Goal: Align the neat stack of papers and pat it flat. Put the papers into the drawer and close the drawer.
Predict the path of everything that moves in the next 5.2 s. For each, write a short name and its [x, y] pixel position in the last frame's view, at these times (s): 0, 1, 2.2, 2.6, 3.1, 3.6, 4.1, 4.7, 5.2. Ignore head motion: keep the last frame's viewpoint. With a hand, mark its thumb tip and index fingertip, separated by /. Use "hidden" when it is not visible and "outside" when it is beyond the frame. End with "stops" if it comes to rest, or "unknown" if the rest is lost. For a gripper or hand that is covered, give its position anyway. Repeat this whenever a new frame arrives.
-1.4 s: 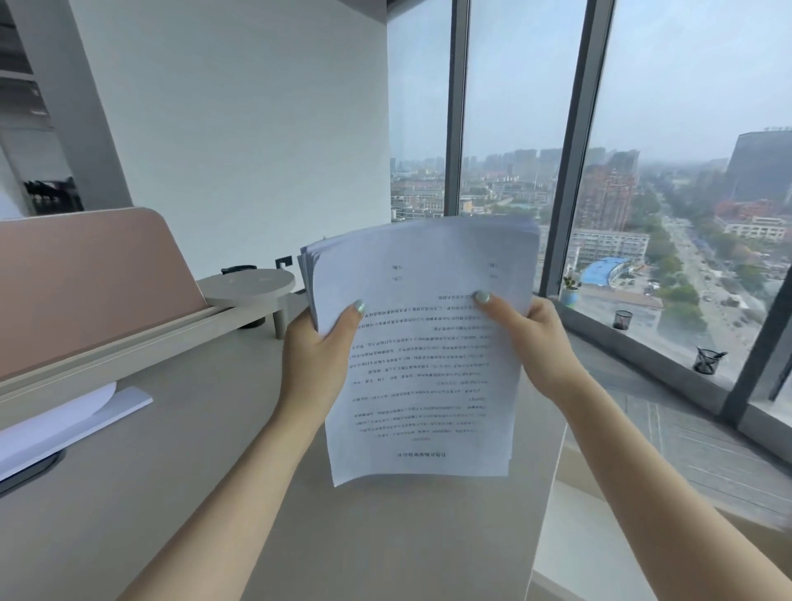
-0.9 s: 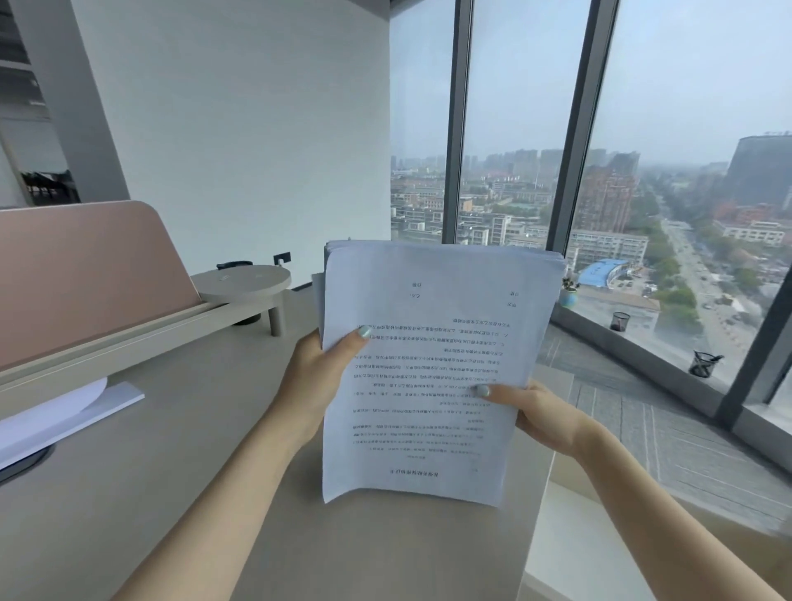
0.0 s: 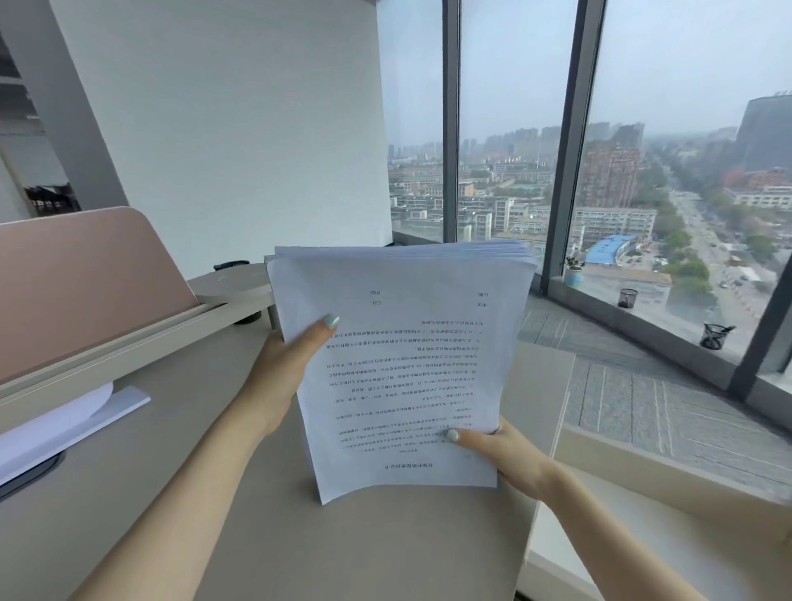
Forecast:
stack of printed white papers: [402, 372] [414, 369] [414, 361] [413, 362] [415, 368] [448, 382] [673, 530] [660, 554] [639, 554]
left hand: [336, 312]/[342, 298] [337, 332]/[362, 313] [352, 299]/[359, 286] [348, 283]/[368, 270] [359, 283]/[368, 274] [352, 305]/[360, 304] [563, 465]/[585, 469] [592, 523]/[594, 526] [573, 535]/[580, 533]
right hand: [446, 433]/[433, 414] [477, 398]/[464, 385] [469, 366]/[454, 361] [469, 369]/[451, 363] [474, 397]/[450, 391] [591, 372]/[535, 387] outside/[771, 579] [772, 553]/[753, 552] [748, 570]/[737, 572]

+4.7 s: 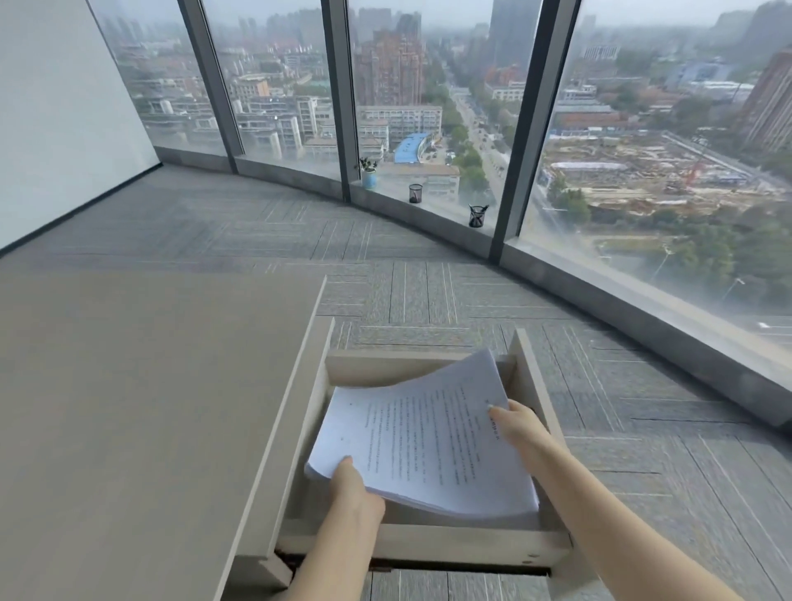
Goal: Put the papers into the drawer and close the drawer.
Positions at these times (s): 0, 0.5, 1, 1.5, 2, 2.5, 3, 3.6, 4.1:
stack of printed white papers: [421, 440] [411, 443] [411, 445] [403, 434] [403, 434] [403, 434] [403, 434] [403, 434] hidden
light wooden desk drawer: [423, 459] [423, 459] [423, 459] [423, 459] [423, 457] [412, 462] [373, 468] [340, 468] [328, 453]
left hand: [353, 450]/[362, 446] [345, 463]/[356, 454] [342, 465]/[341, 475] [361, 413]/[354, 383] [257, 475]/[253, 417] [248, 491]/[260, 438] [248, 493]/[254, 440] [247, 491]/[254, 437] [247, 496]/[252, 445]
right hand: [488, 408]/[479, 411] [479, 423]/[475, 424] [475, 417]/[498, 412] [511, 463]/[506, 423] [550, 523]/[559, 459] [539, 542]/[536, 460] [448, 543]/[446, 459] [330, 563]/[369, 455] [303, 568]/[332, 460]

